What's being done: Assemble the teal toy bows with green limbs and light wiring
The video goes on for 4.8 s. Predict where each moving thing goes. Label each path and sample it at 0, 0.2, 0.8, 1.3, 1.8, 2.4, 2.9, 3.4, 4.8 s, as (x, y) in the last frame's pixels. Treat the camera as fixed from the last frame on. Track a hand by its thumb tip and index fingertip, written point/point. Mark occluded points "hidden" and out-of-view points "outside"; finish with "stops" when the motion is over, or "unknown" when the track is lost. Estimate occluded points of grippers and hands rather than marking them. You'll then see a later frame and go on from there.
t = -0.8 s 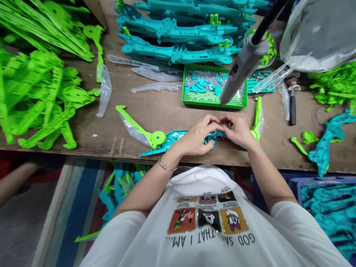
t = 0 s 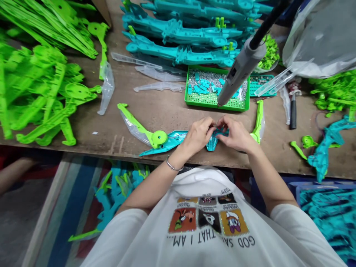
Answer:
left hand: (214, 128)/(216, 128) (215, 127)/(214, 127) (214, 130)/(213, 128) (218, 130)/(216, 131) (216, 128)/(214, 126) (216, 134)/(213, 107) (221, 132)/(215, 101) (218, 131)/(216, 107) (216, 133)/(214, 125)
right hand: (220, 135)/(217, 128) (221, 137)/(219, 129) (218, 138)/(217, 127) (217, 133)/(217, 130) (221, 134)/(219, 133) (222, 139)/(219, 137) (215, 128)/(217, 118) (226, 131)/(218, 129) (222, 129)/(222, 128)

